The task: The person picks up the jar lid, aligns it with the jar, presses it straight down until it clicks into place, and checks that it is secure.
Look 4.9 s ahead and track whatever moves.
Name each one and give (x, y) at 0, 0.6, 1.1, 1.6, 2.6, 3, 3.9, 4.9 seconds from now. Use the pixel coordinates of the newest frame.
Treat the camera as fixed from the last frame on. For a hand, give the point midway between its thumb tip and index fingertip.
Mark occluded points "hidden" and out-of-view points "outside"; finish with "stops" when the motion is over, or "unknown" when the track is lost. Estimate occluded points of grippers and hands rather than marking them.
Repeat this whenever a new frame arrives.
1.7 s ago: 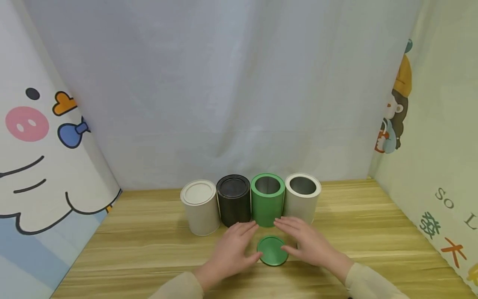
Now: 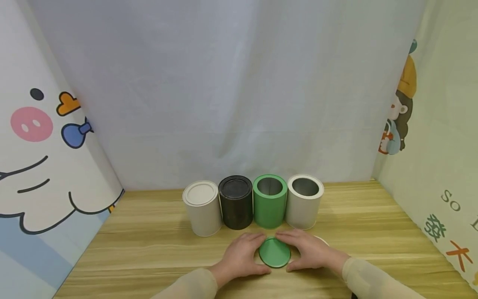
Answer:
green jar lid: (275, 252) (275, 253) (275, 253) (274, 253) (277, 241) (277, 234) (275, 206) (272, 182)
left hand: (264, 245) (263, 245) (262, 245) (262, 247) (264, 235) (263, 228) (262, 204) (260, 181)
right hand: (275, 246) (273, 246) (273, 246) (272, 248) (276, 236) (277, 230) (280, 205) (278, 180)

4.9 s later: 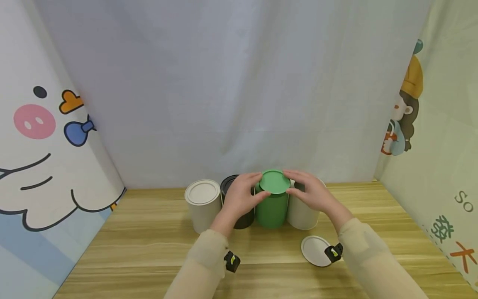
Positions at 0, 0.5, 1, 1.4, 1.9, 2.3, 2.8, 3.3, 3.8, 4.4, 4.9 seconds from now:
left hand: (262, 181) (261, 180) (262, 182) (262, 185) (262, 187) (259, 191) (262, 182) (262, 184) stops

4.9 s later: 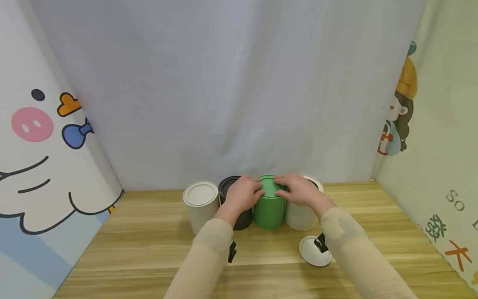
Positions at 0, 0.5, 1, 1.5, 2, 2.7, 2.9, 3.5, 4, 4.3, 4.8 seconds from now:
left hand: (260, 189) (260, 185) (259, 191) (264, 198) (263, 200) (263, 199) (263, 199) (265, 199) (271, 206) (277, 215) (287, 228)
right hand: (270, 185) (271, 184) (274, 190) (273, 197) (272, 200) (272, 199) (273, 200) (275, 201) (285, 206) (291, 213) (301, 227)

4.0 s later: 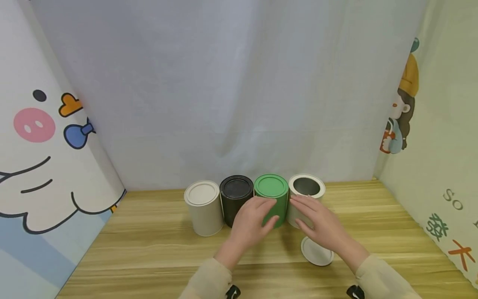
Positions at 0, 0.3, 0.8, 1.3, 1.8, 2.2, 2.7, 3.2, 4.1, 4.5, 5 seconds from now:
white jar lid: (317, 251) (317, 251) (317, 251) (317, 251) (317, 251) (317, 251) (318, 250) (316, 250) (318, 249) (318, 246) (318, 233)
left hand: (272, 205) (277, 214) (288, 228) (300, 235) (307, 239) (306, 243) (304, 247) (298, 250) (299, 248) (302, 239) (301, 228)
right hand: (286, 205) (292, 213) (302, 226) (311, 234) (314, 238) (313, 242) (313, 244) (311, 244) (311, 243) (313, 240) (316, 230)

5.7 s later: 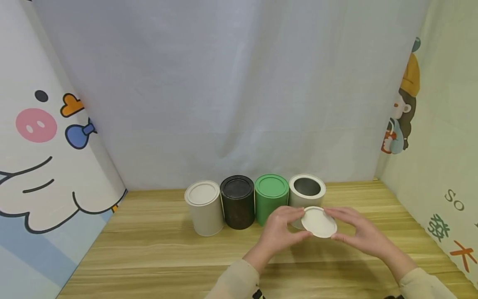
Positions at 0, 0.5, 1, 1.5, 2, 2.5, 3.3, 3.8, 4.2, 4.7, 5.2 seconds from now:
white jar lid: (319, 222) (315, 210) (313, 194) (311, 186) (309, 184) stops
left hand: (302, 218) (300, 209) (298, 195) (297, 188) (295, 190) (293, 190) (293, 189) (293, 188) (296, 192) (297, 196) (298, 197)
right hand: (319, 220) (318, 209) (318, 193) (314, 185) (311, 183) (310, 183) (310, 184) (310, 183) (305, 182) stops

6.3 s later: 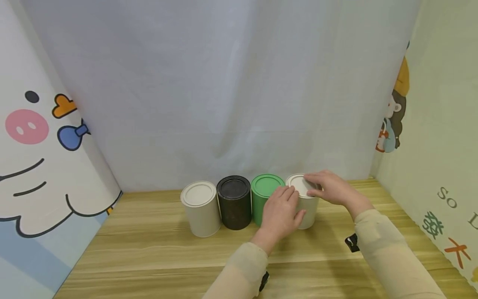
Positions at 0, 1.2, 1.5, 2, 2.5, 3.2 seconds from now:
right hand: (298, 183) (301, 184) (307, 187) (305, 195) stops

